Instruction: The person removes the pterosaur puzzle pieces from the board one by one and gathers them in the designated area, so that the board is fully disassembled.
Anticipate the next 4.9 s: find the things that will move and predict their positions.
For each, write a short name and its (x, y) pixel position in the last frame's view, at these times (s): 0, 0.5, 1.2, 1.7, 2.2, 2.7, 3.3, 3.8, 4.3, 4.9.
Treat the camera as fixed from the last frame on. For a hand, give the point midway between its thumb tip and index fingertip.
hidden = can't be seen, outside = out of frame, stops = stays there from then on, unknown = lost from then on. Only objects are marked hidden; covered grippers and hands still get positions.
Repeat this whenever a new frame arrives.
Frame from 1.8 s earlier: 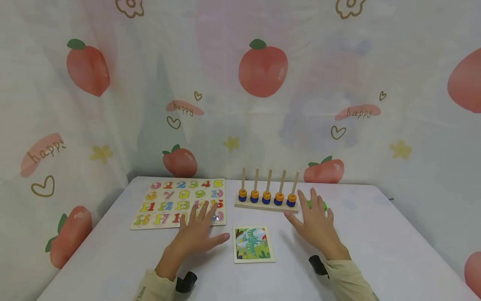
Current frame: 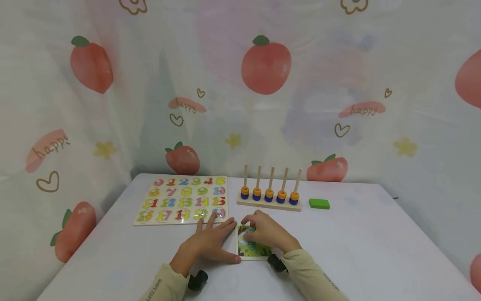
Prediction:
green and brown corner puzzle piece: (243, 229) (244, 228) (244, 227) (243, 227) (243, 227) (256, 218) (282, 213) (301, 212) (324, 215) (323, 215)
right hand: (252, 231) (249, 233) (250, 233) (250, 228) (251, 226) (266, 216) (292, 210) (311, 208) (336, 209) (334, 212)

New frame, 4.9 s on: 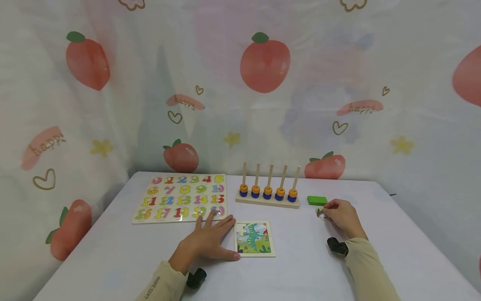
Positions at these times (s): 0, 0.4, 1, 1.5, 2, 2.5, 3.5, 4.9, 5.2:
puzzle piece with teal dinosaur head: (253, 228) (253, 228) (253, 228) (253, 228) (253, 225) (252, 226) (264, 220) (336, 213) (338, 214)

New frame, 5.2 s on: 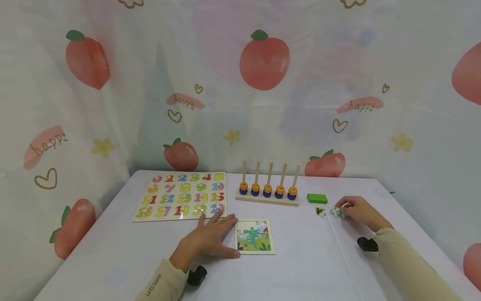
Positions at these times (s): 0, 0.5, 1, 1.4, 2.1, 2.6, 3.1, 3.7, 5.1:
right hand: (347, 208) (343, 207) (342, 206) (343, 207) (328, 204) (295, 209) (270, 223) (267, 230) (269, 221)

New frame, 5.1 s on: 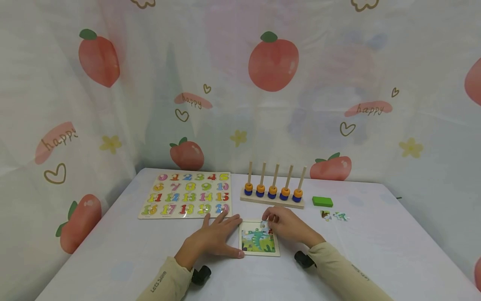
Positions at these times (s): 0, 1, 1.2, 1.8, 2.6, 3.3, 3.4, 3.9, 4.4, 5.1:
pale blue corner puzzle piece with red spot: (267, 226) (284, 214) (291, 212) (316, 204) (357, 209) (360, 217) stops
right hand: (274, 222) (293, 209) (300, 207) (328, 200) (369, 205) (372, 212) (373, 212) (370, 206) (346, 183) (281, 204)

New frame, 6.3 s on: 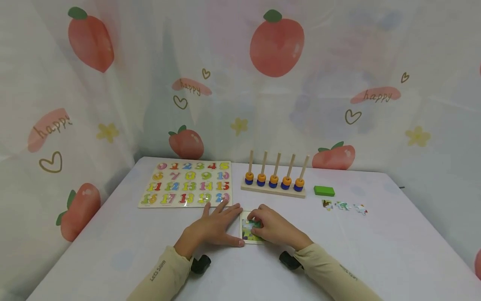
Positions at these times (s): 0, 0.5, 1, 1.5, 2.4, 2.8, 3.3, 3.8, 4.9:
pale puzzle piece with teal wing tip: (248, 225) (248, 225) (249, 224) (254, 217) (300, 216) (318, 219) (334, 219) (333, 216) hidden
right hand: (259, 226) (259, 224) (259, 220) (266, 213) (310, 213) (330, 214) (345, 217) (344, 214) (303, 210)

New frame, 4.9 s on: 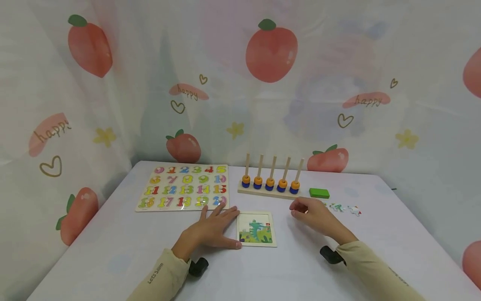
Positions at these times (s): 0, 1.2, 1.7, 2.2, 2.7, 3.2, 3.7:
puzzle piece with teal dinosaur body: (256, 227) (256, 227) (256, 227) (256, 226) (255, 226) (263, 222) (285, 209)
right hand: (299, 211) (263, 228) (263, 228) (264, 221) (265, 219) (274, 212) (295, 201)

